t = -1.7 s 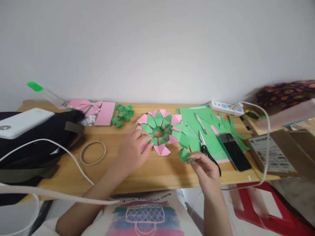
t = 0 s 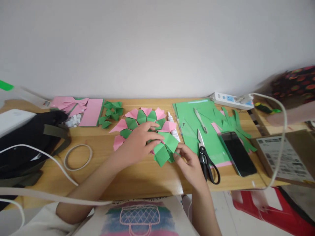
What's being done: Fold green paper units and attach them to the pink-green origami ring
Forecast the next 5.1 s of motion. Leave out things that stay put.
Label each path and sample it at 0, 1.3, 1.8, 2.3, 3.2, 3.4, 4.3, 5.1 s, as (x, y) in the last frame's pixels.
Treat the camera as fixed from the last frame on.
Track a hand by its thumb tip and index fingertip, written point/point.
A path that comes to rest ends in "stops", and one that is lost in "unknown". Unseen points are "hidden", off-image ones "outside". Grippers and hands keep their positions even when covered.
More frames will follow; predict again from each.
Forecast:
folded green paper unit: (172, 153) (164, 160) (152, 159) (144, 174) (143, 184) (144, 182) (144, 184) (149, 188)
left hand: (158, 140)/(164, 142) (160, 160)/(161, 155) (146, 156)/(141, 152) (137, 182)/(130, 176) (141, 186)/(147, 182) (140, 178)/(143, 183) (141, 187)/(144, 175) (145, 202)/(142, 194)
right hand: (174, 153)/(172, 154) (166, 160)/(166, 157) (163, 164)/(160, 154) (154, 177)/(155, 161) (149, 184)/(146, 182) (149, 182)/(148, 182) (153, 180)/(154, 187) (157, 182)/(160, 187)

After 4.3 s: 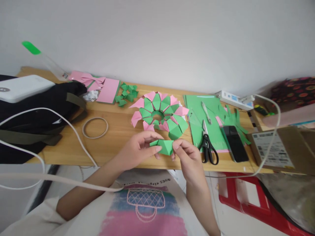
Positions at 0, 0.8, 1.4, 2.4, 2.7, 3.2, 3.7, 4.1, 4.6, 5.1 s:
pink and green origami ring: (157, 116) (157, 116) (157, 116) (157, 116) (157, 116) (157, 116) (159, 115) (159, 110) (158, 113) (158, 113)
folded green paper unit: (164, 147) (169, 149) (167, 145) (163, 140) (166, 141) (164, 130) (148, 116) (147, 108) (139, 120) (153, 121)
left hand: (162, 148)/(163, 141) (167, 157)/(162, 154) (165, 152)/(161, 157) (163, 146)/(165, 141) (163, 148)/(161, 137) (158, 130)/(153, 131) (150, 120)/(144, 120) (144, 113)/(140, 115) (133, 114)/(135, 122) (153, 122)/(150, 124)
right hand: (173, 142)/(171, 151) (178, 143)/(177, 152) (179, 139)/(175, 145) (173, 143)/(171, 135) (176, 139)/(172, 137) (177, 133)/(176, 127) (164, 127)/(164, 129) (157, 122)/(156, 124) (155, 118)/(149, 117) (165, 120)/(160, 114)

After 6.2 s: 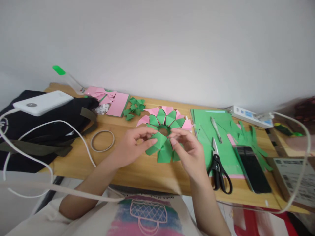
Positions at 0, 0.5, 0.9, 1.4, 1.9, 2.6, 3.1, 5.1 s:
folded green paper unit: (156, 144) (147, 140) (157, 150) (160, 151) (158, 153) (158, 150) (157, 150) (143, 143)
left hand: (156, 140)/(158, 135) (149, 140)/(147, 134) (157, 147)/(157, 139) (161, 148)/(159, 140) (161, 149)/(157, 147) (159, 151)/(156, 149) (160, 155)/(161, 154) (144, 145)/(143, 148)
right hand: (173, 140)/(173, 133) (172, 142)/(167, 139) (157, 158)/(158, 140) (165, 150)/(162, 140) (164, 149)/(160, 141) (163, 153)/(163, 147) (162, 154)/(160, 147) (163, 138)/(162, 144)

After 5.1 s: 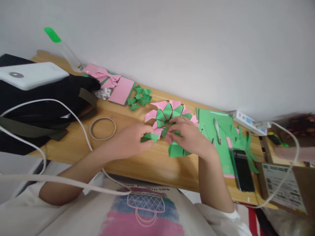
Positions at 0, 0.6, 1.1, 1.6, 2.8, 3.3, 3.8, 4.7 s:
pink and green origami ring: (170, 125) (174, 121) (173, 121) (168, 137) (163, 135) (164, 136) (164, 135) (170, 134)
folded green paper unit: (150, 137) (158, 129) (154, 125) (135, 149) hidden hidden (136, 158) (130, 147)
left hand: (152, 140)/(150, 143) (157, 132)/(154, 132) (155, 127)/(148, 128) (136, 150)/(139, 150) unknown
right hand: (170, 134)/(168, 140) (174, 130)/(172, 133) (166, 128)/(167, 127) (156, 143)/(162, 143) (175, 153)/(171, 146) (173, 155)/(168, 148) (173, 152)/(170, 151) (186, 158)/(180, 154)

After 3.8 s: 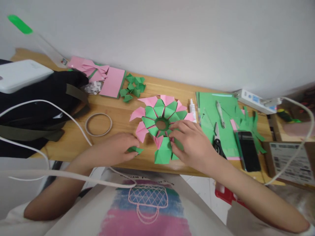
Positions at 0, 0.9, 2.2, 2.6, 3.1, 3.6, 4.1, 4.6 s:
folded green paper unit: (135, 150) (125, 138) stops
left hand: (136, 150)/(134, 153) (150, 134)/(154, 134) (164, 141)/(165, 146) (160, 141)/(170, 144) (166, 135)/(172, 131) (164, 138)/(169, 137) (178, 129)/(181, 128) (173, 133)/(175, 132)
right hand: (173, 141)/(170, 140) (185, 145)/(179, 142) (189, 143)/(185, 141) (186, 136)/(184, 136) (186, 120)/(182, 123) (193, 126)/(185, 124) (187, 128)/(182, 126) (181, 131)/(175, 130)

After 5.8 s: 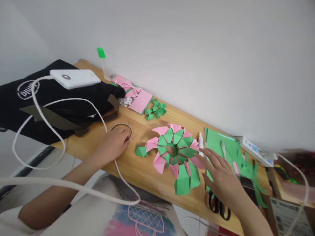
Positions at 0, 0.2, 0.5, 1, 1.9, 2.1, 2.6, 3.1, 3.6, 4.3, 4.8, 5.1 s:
thin roll of white tape: (122, 133) (128, 132) (138, 146) (127, 147) (136, 149) (125, 138) (131, 138) (135, 143) (134, 146) (137, 141) (115, 127) (121, 130)
black-handled scissors: (218, 190) (218, 190) (218, 190) (218, 190) (218, 186) (219, 187) (267, 205) (191, 165) (180, 164) (178, 159) (226, 176) (213, 178)
left hand: (129, 140)/(128, 143) (129, 140)/(131, 142) (132, 156)/(136, 158) (126, 160)/(131, 153) (132, 149)/(131, 142) (124, 139)/(121, 129) (130, 139)/(129, 128) (136, 144)/(141, 133) (138, 146)/(147, 139) (137, 140)/(138, 140) (122, 132)/(127, 125) (137, 133)/(136, 128)
right hand: (208, 167)/(196, 156) (207, 169)/(197, 158) (141, 161)/(139, 150) (131, 158)/(132, 161) (222, 196)/(223, 206) (215, 197)/(219, 204) (278, 223)/(238, 207) (186, 179)/(195, 180) (192, 178)/(194, 182) (189, 166)/(197, 176) (221, 186)/(225, 201) (212, 187)/(213, 196)

